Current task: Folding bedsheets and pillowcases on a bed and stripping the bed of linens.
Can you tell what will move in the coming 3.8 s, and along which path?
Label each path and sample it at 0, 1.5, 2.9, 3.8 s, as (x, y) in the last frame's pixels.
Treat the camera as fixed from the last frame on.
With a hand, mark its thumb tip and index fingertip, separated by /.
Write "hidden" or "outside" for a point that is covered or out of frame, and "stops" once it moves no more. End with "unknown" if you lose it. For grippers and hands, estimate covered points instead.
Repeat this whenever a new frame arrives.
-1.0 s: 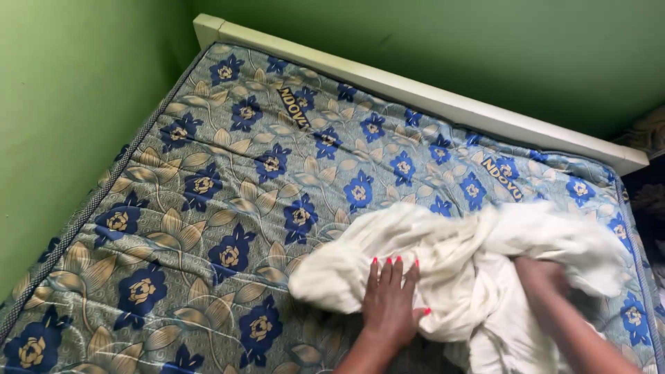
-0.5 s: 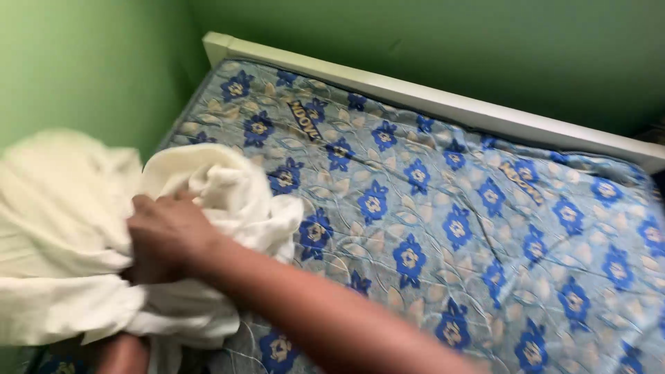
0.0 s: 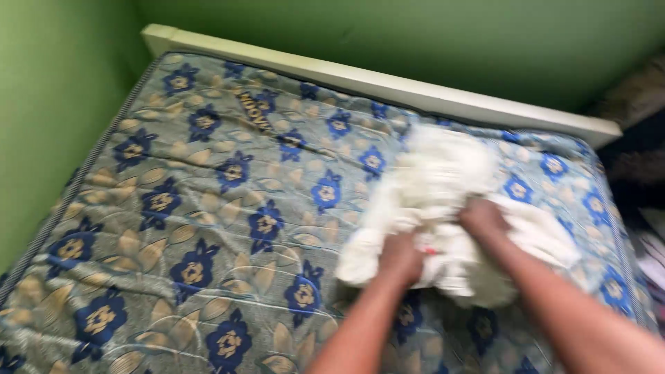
white bedsheet: (447, 218) (292, 148) (337, 211) (566, 268)
left hand: (409, 240)/(408, 232) (164, 143)/(126, 111) (262, 237)/(223, 211) (355, 219)/(330, 185)
right hand: (453, 214)/(462, 209) (206, 124)/(257, 78) (296, 268)/(292, 196) (527, 228)/(568, 232)

